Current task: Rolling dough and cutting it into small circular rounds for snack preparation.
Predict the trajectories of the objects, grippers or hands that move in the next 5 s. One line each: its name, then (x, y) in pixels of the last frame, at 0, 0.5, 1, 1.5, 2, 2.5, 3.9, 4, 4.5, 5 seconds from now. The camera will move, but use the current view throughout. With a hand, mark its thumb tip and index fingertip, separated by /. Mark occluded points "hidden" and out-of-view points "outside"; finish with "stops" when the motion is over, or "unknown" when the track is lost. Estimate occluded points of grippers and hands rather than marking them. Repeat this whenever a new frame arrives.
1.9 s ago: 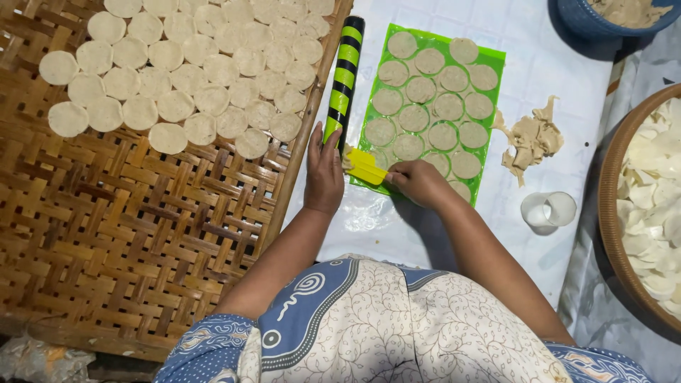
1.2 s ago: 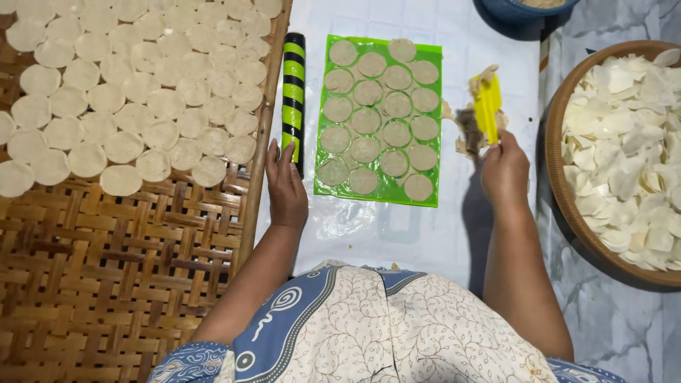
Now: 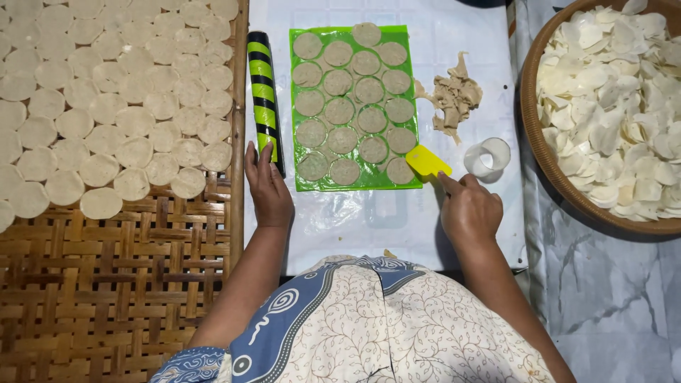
yellow plastic spatula: (429, 164) (425, 165) (419, 149) (383, 172) (341, 179) (329, 178) (423, 138) (422, 138) (405, 126) (322, 181)
round dough disc: (401, 139) (401, 139) (400, 133) (353, 162) (298, 176) (177, 201) (133, 204) stops
round dough disc: (399, 110) (399, 110) (399, 110) (399, 110) (399, 110) (399, 110) (399, 110) (399, 110) (389, 110) (291, 180)
left hand: (272, 164)/(273, 142) (268, 163)/(269, 141) (289, 166)/(273, 141) (330, 150)/(345, 156) (291, 175)/(289, 170) (184, 205)/(183, 193) (141, 202)/(124, 187) (149, 198)/(135, 183) (269, 180)/(272, 161) (283, 169)/(286, 165)
right hand: (452, 196)/(441, 179) (447, 197)/(436, 181) (441, 187)/(432, 166) (416, 196)/(402, 182) (378, 203)/(360, 190) (367, 202)/(351, 188) (443, 171)/(435, 154) (443, 171)/(434, 155) (430, 163)/(420, 144) (363, 193)/(343, 189)

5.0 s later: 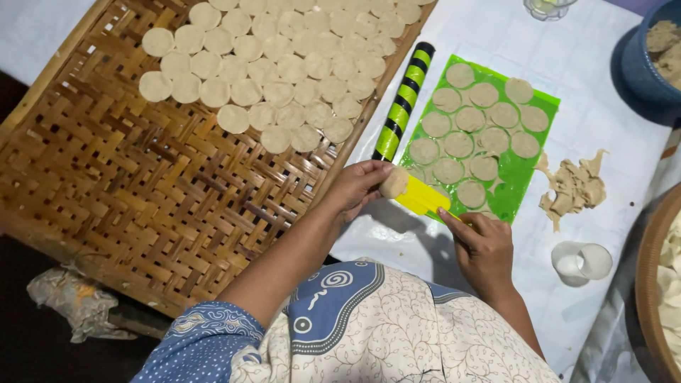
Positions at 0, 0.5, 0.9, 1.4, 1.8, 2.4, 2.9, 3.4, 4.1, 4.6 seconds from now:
yellow plastic spatula: (422, 197) (416, 189) (419, 185) (460, 177) (533, 188) (533, 176) (530, 162) (404, 194) (408, 178) (432, 172)
round dough disc: (394, 182) (290, 146) (271, 141) (261, 141) stops
round dough disc: (525, 145) (525, 145) (525, 145) (525, 145) (525, 145) (525, 145) (528, 135) (377, 178) (247, 120) (209, 112)
left hand: (389, 168)/(391, 167) (295, 149)/(297, 146) (268, 137)/(270, 134) (243, 129)/(242, 125) (233, 137)/(221, 117) (246, 140)/(235, 121) (358, 160)/(366, 148) (373, 168)/(377, 165) (236, 124)/(228, 100) (209, 109)/(192, 88)
right hand: (454, 226)/(439, 214) (444, 225)/(434, 206) (448, 222)/(438, 203) (478, 218)/(473, 198) (530, 210)/(537, 208) (533, 202)/(536, 196) (528, 204)/(538, 184) (440, 227)/(423, 207) (440, 214)/(426, 194) (458, 210)/(449, 192)

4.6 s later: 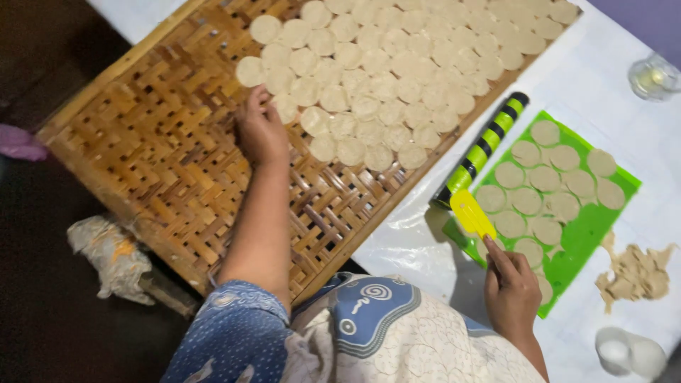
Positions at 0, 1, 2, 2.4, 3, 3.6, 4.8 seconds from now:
yellow plastic spatula: (473, 217) (603, 226) (480, 211) (482, 207) (480, 210) (458, 216) (461, 212)
round dough disc: (610, 194) (610, 194) (455, 189) (457, 185) (456, 189) (429, 198) (255, 53)
left hand: (273, 110)/(264, 87) (274, 138)/(271, 117) (430, 193)/(433, 182) (416, 199)/(422, 193) (434, 232)/(429, 217) (416, 184)/(422, 187) (235, 41)/(240, 32)
right hand: (493, 261)/(488, 242) (601, 250)/(598, 247) (497, 251)/(495, 230) (497, 248)/(496, 228) (498, 252)/(496, 232) (486, 254)/(474, 234) (485, 256)/(477, 233)

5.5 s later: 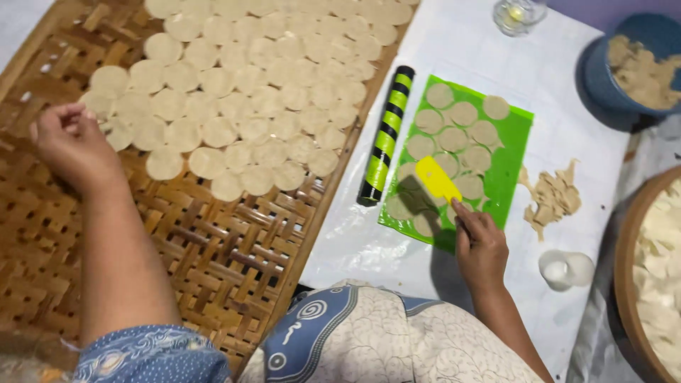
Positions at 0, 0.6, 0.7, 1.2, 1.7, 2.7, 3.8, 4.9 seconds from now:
yellow plastic spatula: (438, 182) (509, 185) (505, 184) (509, 157) (528, 161) (511, 112) (387, 175) (407, 174)
round dough disc: (496, 107) (496, 107) (496, 107) (496, 107) (496, 107) (505, 92) (120, 127) (78, 69)
left hand: (83, 119)/(78, 111) (234, 163)/(224, 140) (245, 168)/(240, 149) (371, 229)/(382, 222) (367, 224)/(376, 221) (360, 213)/(369, 207) (163, 118)/(160, 110) (56, 79)/(47, 61)
right hand: (461, 227)/(454, 204) (518, 221)/(516, 203) (513, 216)/(515, 197) (517, 185)/(518, 173) (531, 195)/(531, 174) (518, 149)/(516, 133) (428, 210)/(411, 189) (443, 217)/(427, 192)

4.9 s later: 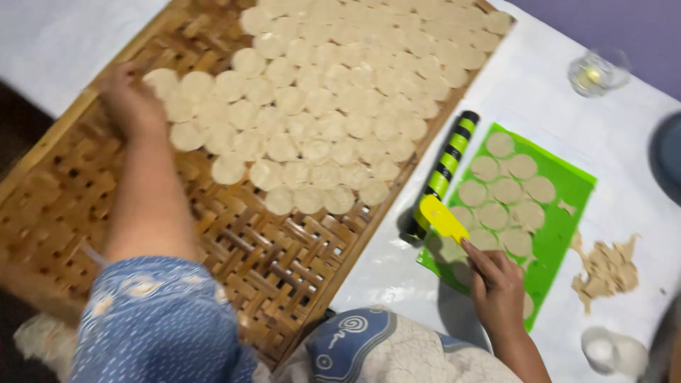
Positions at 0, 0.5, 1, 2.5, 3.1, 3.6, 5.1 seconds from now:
yellow plastic spatula: (444, 220) (557, 235) (559, 223) (442, 215) (460, 223) (504, 212) (521, 219)
round dough disc: (161, 84) (172, 102) stops
round dough disc: (539, 189) (539, 189) (539, 189) (334, 193) (165, 137) (157, 134) (157, 134)
round dough disc: (528, 215) (528, 215) (528, 215) (528, 215) (528, 215) (528, 215) (501, 199)
right hand: (476, 271)/(463, 244) (563, 276)/(561, 254) (568, 257)/(558, 238) (478, 256)/(464, 238) (494, 266)/(482, 246) (531, 265)/(526, 242) (536, 257)/(542, 240)

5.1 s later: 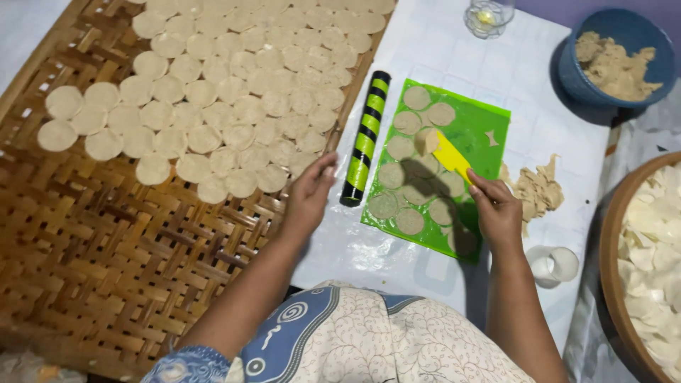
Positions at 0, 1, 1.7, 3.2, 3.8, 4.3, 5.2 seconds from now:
yellow plastic spatula: (451, 156) (393, 174) (449, 168) (492, 212) (498, 173) (487, 157) (567, 156)
round dough disc: (428, 140) (167, 165) (138, 155) stops
left hand: (328, 172)/(332, 155) (161, 170)/(158, 159) (129, 163)/(99, 136) (375, 224)/(380, 215) (374, 222)/(379, 215) (372, 223)/(377, 215) (369, 227)/(376, 216)
right hand: (470, 190)/(472, 172) (429, 199)/(421, 186) (478, 205)/(477, 186) (523, 242)/(520, 221) (502, 211)/(512, 192) (504, 184)/(505, 174) (580, 198)/(576, 182)

